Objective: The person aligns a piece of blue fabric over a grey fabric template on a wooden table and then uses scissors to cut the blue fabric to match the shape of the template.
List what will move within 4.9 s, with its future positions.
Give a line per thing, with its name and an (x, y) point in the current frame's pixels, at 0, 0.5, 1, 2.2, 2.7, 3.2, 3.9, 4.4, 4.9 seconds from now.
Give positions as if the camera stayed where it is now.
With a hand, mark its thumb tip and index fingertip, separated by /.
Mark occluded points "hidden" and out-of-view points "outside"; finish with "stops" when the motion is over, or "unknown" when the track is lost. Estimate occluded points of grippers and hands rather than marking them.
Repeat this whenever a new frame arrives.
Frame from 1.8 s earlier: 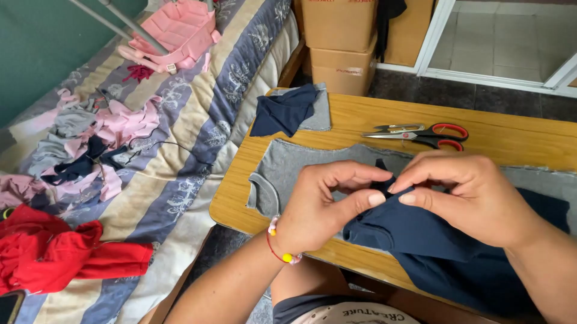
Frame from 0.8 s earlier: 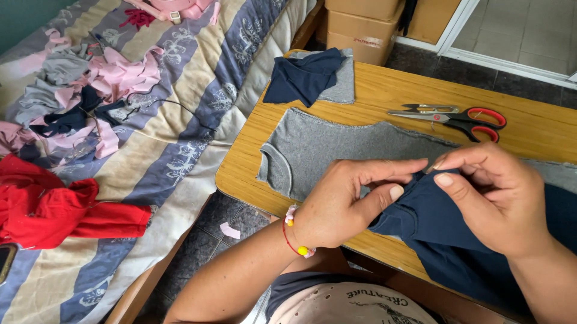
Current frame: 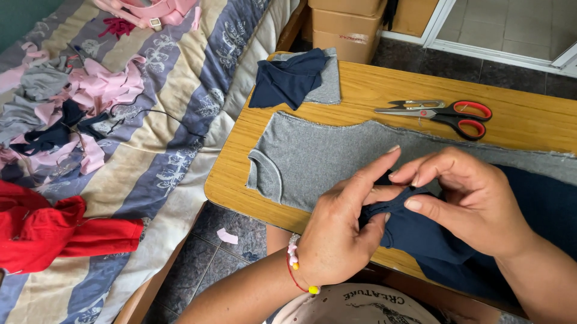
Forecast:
large navy blue fabric piece: (482, 268) (481, 273) (474, 272) (465, 257) (460, 223) (510, 195) (496, 187) (492, 186) (395, 206)
left hand: (382, 216)/(394, 154) (390, 218)/(384, 195) (405, 239)/(388, 222) (370, 216)/(396, 214) (376, 229)/(398, 215) (381, 233)/(398, 223) (387, 222)/(392, 220) (378, 224)/(389, 219) (301, 168)/(304, 176)
right hand: (411, 204)/(420, 185) (426, 205)/(429, 202) (436, 206)/(440, 204) (440, 203)/(445, 204) (438, 235)/(417, 203) (405, 228)/(405, 220) (399, 220)/(405, 220) (396, 225)/(396, 214) (397, 229)/(388, 229)

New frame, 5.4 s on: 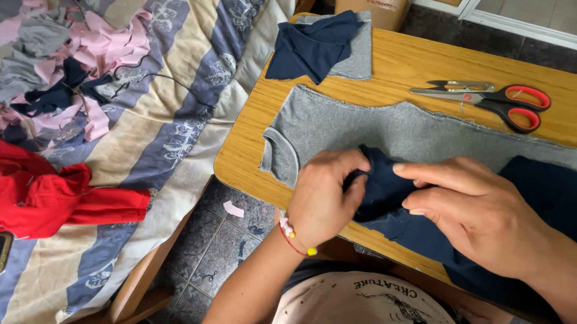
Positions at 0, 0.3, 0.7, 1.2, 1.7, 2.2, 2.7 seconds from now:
large navy blue fabric piece: (442, 241) (458, 253) (457, 254) (460, 252) (455, 259) (451, 261) (450, 260)
left hand: (358, 177)/(369, 170) (393, 199)/(401, 181) (400, 205)/(400, 212) (394, 206)/(399, 189) (399, 215)/(414, 203) (399, 216)/(415, 209) (399, 219)/(417, 209)
right hand: (419, 204)/(410, 206) (422, 206)/(414, 201) (429, 208)/(422, 204) (437, 214)/(430, 212) (416, 211)/(422, 209) (419, 214)/(428, 215) (418, 214)/(428, 215)

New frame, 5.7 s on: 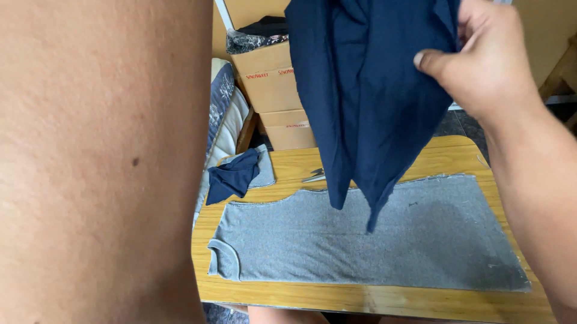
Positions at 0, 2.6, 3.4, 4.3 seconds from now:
large navy blue fabric piece: (374, 72) (370, 248) (358, 251) (358, 249)
left hand: (233, 21)/(232, 38) (200, 286)/(202, 276) (204, 297)/(204, 289) (203, 299)/(203, 289)
right hand: (413, 58)/(435, 46) (502, 205)/(495, 195) (435, 197)/(429, 180) (432, 199)/(429, 186)

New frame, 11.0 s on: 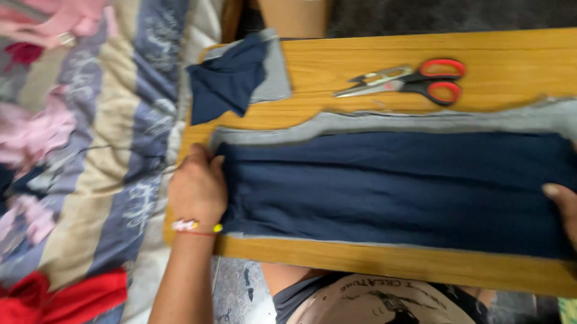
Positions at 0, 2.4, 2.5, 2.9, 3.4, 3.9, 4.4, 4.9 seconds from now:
large navy blue fabric piece: (392, 187) (394, 196) (394, 196) (404, 198) (403, 191) (375, 184) (364, 184) (352, 193)
left hand: (219, 158)/(208, 162) (338, 226)/(331, 217) (360, 215)/(367, 207) (368, 241)/(371, 174) (372, 247)/(406, 211) (377, 249)/(408, 212) (378, 250)/(407, 216) (352, 227)/(320, 154)

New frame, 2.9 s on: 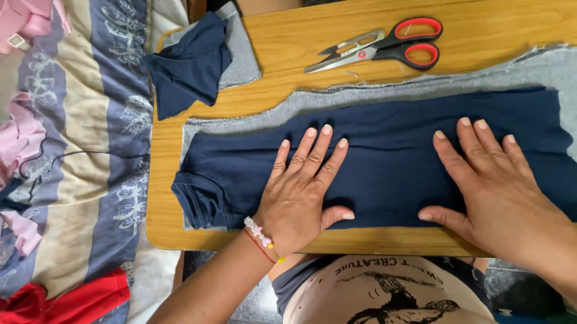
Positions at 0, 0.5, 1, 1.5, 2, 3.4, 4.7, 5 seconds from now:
large navy blue fabric piece: (379, 167) (377, 159) (350, 154) (338, 156) (325, 166) (384, 159) (380, 175) (380, 175)
left hand: (351, 214)/(347, 144) (355, 220)/(386, 179) (362, 221)/(388, 180) (363, 222)/(388, 185) (334, 202)/(293, 129) (425, 266)/(492, 195) (340, 215)/(374, 206) (371, 228)/(381, 220)
right hand: (423, 213)/(438, 134) (383, 129)/(371, 104) (358, 134)/(352, 116) (351, 114)/(344, 101) (347, 191)/(319, 132) (530, 111)/(527, 94) (432, 207)/(415, 193) (405, 122)/(393, 103)

